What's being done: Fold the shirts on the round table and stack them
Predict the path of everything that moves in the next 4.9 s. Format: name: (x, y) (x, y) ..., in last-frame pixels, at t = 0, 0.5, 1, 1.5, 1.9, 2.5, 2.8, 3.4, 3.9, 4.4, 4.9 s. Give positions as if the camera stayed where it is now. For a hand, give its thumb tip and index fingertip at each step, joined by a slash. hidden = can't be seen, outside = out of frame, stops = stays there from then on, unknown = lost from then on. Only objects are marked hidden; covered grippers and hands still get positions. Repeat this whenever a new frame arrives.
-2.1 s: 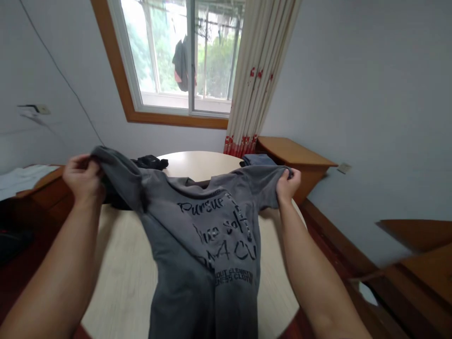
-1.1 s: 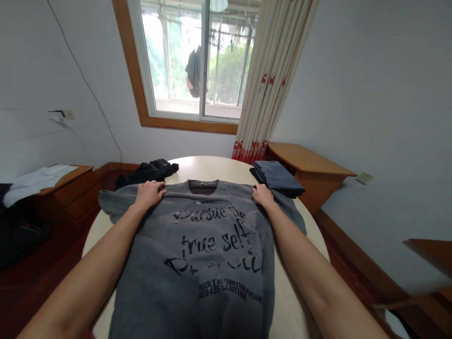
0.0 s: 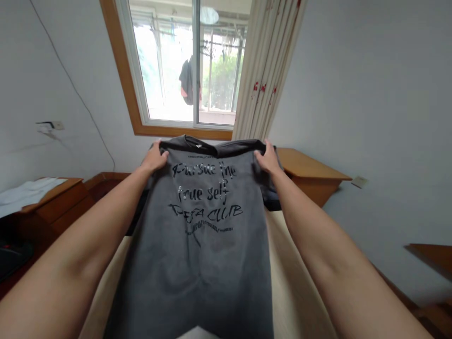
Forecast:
gray printed T-shirt: (201, 231) (199, 230) (200, 228) (204, 231) (205, 250) (205, 250) (207, 246) (210, 260) (209, 262) (209, 262) (208, 256)
left hand: (167, 152)/(163, 142) (174, 256)/(167, 253) (142, 326)/(144, 311) (101, 328)/(108, 326) unknown
right hand: (256, 152)/(261, 142) (245, 233)/(246, 225) (264, 258)/(258, 252) (297, 271)/(292, 266) (285, 282)/(280, 267) (237, 238)/(239, 223) (260, 239)/(264, 225) (279, 269)/(283, 249) (216, 234)/(218, 219) (220, 206)/(224, 198) (230, 205)/(232, 199)

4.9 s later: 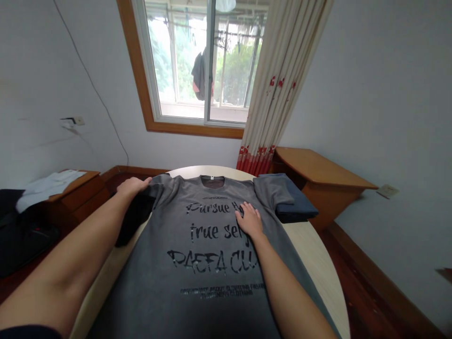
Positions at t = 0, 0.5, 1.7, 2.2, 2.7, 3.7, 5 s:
left hand: (152, 178)/(135, 185) (142, 168)/(135, 163) (173, 176)/(167, 178) (186, 187)/(183, 182) (192, 187)/(188, 181) (189, 191)/(192, 196) (190, 191)/(193, 198)

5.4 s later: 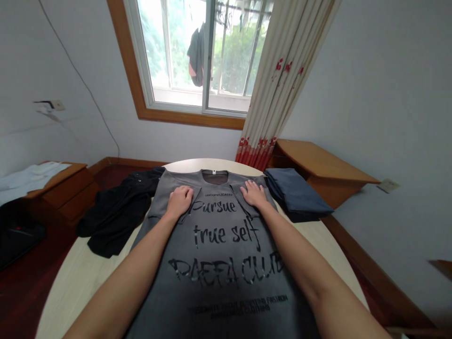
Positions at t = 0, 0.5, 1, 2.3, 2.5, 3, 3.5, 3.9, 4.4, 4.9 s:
gray printed T-shirt: (222, 264) (222, 264) (222, 264) (222, 264) (216, 268) (220, 283) (229, 272) stops
left hand: (192, 191)/(193, 192) (195, 187)/(191, 181) (196, 187)/(191, 178) (140, 284)/(139, 259) (124, 298)/(119, 272) outside/(154, 315) (189, 246)/(187, 247) (188, 194)/(176, 191) (203, 190)/(197, 189) (201, 191)/(196, 182)
right hand: (243, 186)/(247, 181) (235, 186)/(239, 179) (231, 188)/(236, 183) (278, 249)/(284, 236) (263, 255)/(266, 240) (253, 271)/(255, 255) outside/(207, 294) outside outside outside

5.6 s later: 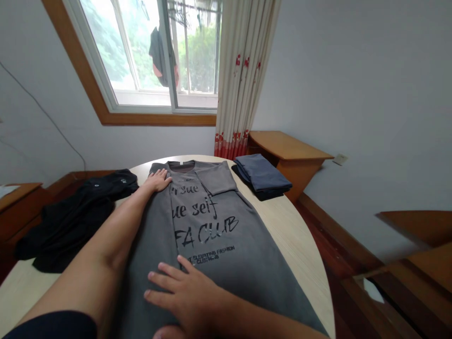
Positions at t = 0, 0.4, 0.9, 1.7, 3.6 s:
gray printed T-shirt: (203, 247) (203, 247) (203, 247) (203, 247) (198, 238)
left hand: (171, 177)/(167, 171) (168, 169)/(164, 165) (166, 243)/(172, 221) outside (237, 335)/(232, 322)
right hand: outside/(142, 295) (157, 330)/(142, 298) (173, 275)/(164, 265) (217, 228)/(216, 227) (221, 169)/(221, 170)

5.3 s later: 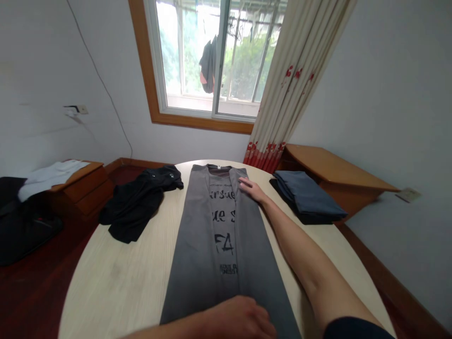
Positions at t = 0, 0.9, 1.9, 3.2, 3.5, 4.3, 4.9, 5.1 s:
gray printed T-shirt: (223, 240) (227, 267) (225, 226) (223, 275) (223, 259) stops
right hand: (239, 183)/(238, 179) (298, 311)/(276, 291) (275, 199)/(274, 204) (260, 213)/(259, 206) (260, 205)/(258, 197) (256, 208)/(255, 198) (264, 233)/(259, 219) (289, 283)/(266, 266)

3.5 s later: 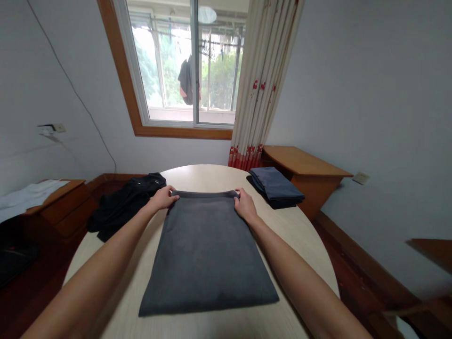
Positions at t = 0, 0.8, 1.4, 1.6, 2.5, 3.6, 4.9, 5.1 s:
gray printed T-shirt: (207, 248) (205, 250) (207, 247) (207, 247) (207, 218) (204, 218) (202, 270) (204, 267)
left hand: (181, 198)/(175, 194) (182, 201)/(184, 194) (173, 222)/(177, 212) (154, 264)/(173, 250) (180, 213)/(173, 201) (180, 205)/(177, 199) (201, 214)/(197, 198) (205, 214)/(201, 194)
right hand: (236, 198)/(234, 191) (232, 200)/(231, 192) (239, 219)/(236, 210) (258, 253)/(240, 244) (233, 211)/(239, 197) (224, 209)/(228, 201) (220, 221)/(222, 213) (227, 220)/(223, 213)

